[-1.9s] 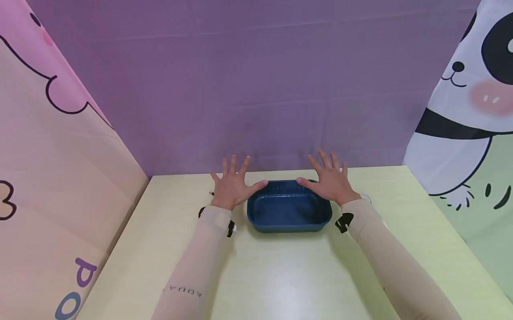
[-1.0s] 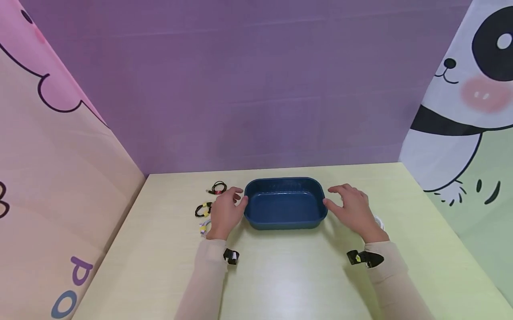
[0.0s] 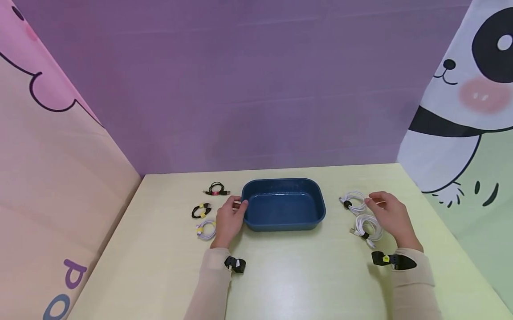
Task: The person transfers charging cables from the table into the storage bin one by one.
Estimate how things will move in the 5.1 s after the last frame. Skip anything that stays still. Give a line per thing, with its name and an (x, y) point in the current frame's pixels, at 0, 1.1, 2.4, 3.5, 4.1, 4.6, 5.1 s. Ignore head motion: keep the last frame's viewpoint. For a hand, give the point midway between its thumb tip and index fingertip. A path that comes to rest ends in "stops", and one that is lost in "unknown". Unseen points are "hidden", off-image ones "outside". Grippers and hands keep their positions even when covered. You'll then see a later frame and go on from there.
large white coiled cable with black strap: (368, 228) (367, 229) (367, 228) (366, 225) (361, 222) (359, 220) (357, 217)
right hand: (357, 196) (364, 224) (365, 224) (362, 220) (361, 218) (357, 216) (355, 213)

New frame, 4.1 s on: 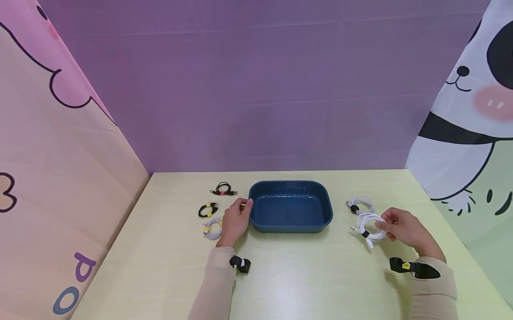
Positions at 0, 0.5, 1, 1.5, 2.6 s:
large white coiled cable with black strap: (370, 227) (367, 225) (365, 221) (362, 217) (359, 212)
right hand: (368, 223) (365, 221) (362, 218) (360, 214) (357, 208)

